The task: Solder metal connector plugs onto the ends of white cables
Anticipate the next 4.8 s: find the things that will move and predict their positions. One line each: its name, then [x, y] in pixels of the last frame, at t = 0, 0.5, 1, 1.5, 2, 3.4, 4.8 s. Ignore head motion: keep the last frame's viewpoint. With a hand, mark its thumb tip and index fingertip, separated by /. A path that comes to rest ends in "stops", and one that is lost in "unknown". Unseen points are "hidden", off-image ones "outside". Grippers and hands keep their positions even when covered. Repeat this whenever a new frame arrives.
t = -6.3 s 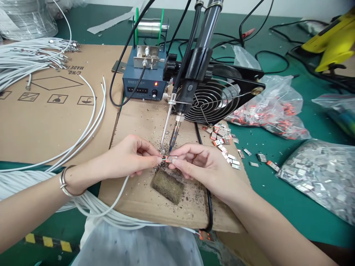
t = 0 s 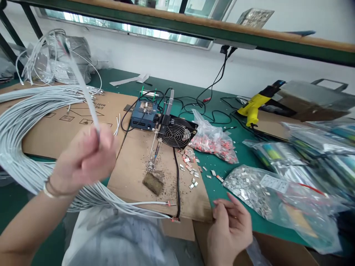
white cable: [92, 111] [147, 223] [97, 215] [100, 217] [94, 214] [139, 184] [126, 183]
metal plug with orange insert: hidden hidden hidden hidden hidden [191, 157] [157, 162]
left hand: [102, 132]/[107, 149] [147, 225]/[152, 223] [150, 229]/[148, 235] [156, 231]/[145, 236] [149, 221]/[150, 225] [142, 186]/[138, 191] [152, 162]/[155, 166]
right hand: [219, 202]/[229, 195] [156, 211]/[156, 214] [157, 215]/[157, 212] [151, 222]/[153, 231] [153, 223]/[153, 219] [197, 159]/[193, 159] [157, 163]/[156, 163]

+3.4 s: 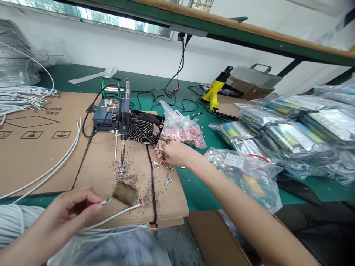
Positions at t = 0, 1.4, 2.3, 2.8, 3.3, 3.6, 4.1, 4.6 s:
white cable: [102, 203] [85, 206] [87, 202] stops
metal plug with orange insert: [164, 151] [124, 169] stops
left hand: [103, 206]/[102, 213] [118, 171]/[124, 174] [119, 169]/[122, 174] [119, 169]/[122, 173] [119, 170]/[123, 173] stops
right hand: [169, 153]/[166, 153] [122, 170]/[124, 169] stops

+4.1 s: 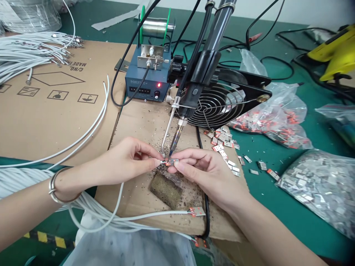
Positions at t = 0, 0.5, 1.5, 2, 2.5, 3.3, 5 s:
white cable: [119, 199] [119, 199] [119, 199] [119, 198] [118, 201] [119, 201] [154, 246]
metal plug with orange insert: [172, 162] [172, 162] [172, 162] [170, 163] [172, 164] [172, 164] [203, 264]
white cable: [90, 135] [90, 135] [90, 135] [90, 135] [90, 135] [90, 135] [82, 131]
left hand: [162, 162]/[165, 168] [160, 163]/[167, 169] [161, 164]/[166, 170] [160, 165]/[164, 168] [162, 165]/[166, 170] [163, 165]/[167, 171] [91, 161]/[87, 158]

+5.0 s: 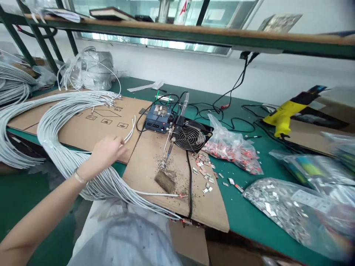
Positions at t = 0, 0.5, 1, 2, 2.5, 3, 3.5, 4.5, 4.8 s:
white cable: [128, 138] [116, 124] [169, 203] [120, 193] [120, 193] [117, 194] [117, 190] [119, 188] [122, 187]
left hand: [130, 152]/[126, 153] [117, 133]/[122, 135] [172, 204]/[167, 211] [160, 212]/[162, 216] [159, 207]/[156, 213] [157, 218]/[161, 223] [154, 217]/[160, 228] [154, 217]/[166, 219] [156, 217]/[164, 219]

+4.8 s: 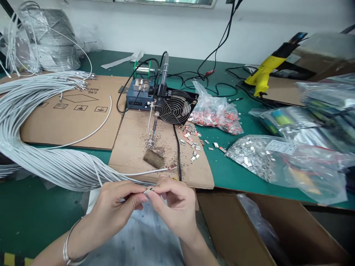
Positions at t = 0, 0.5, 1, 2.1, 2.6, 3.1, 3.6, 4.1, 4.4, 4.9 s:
white cable: [99, 177] [102, 172] [113, 167] [122, 161] [124, 161] [126, 158] stops
metal plug with orange insert: hidden hidden [187, 130] [156, 139] stops
left hand: [144, 195]/[152, 195] [148, 192]/[153, 198] [120, 155]/[120, 163] [150, 140]/[151, 145] [151, 139]/[153, 144] stops
right hand: [150, 191]/[152, 198] [150, 188]/[152, 197] [190, 134]/[189, 133] [153, 139]/[155, 140] [155, 137]/[156, 138] stops

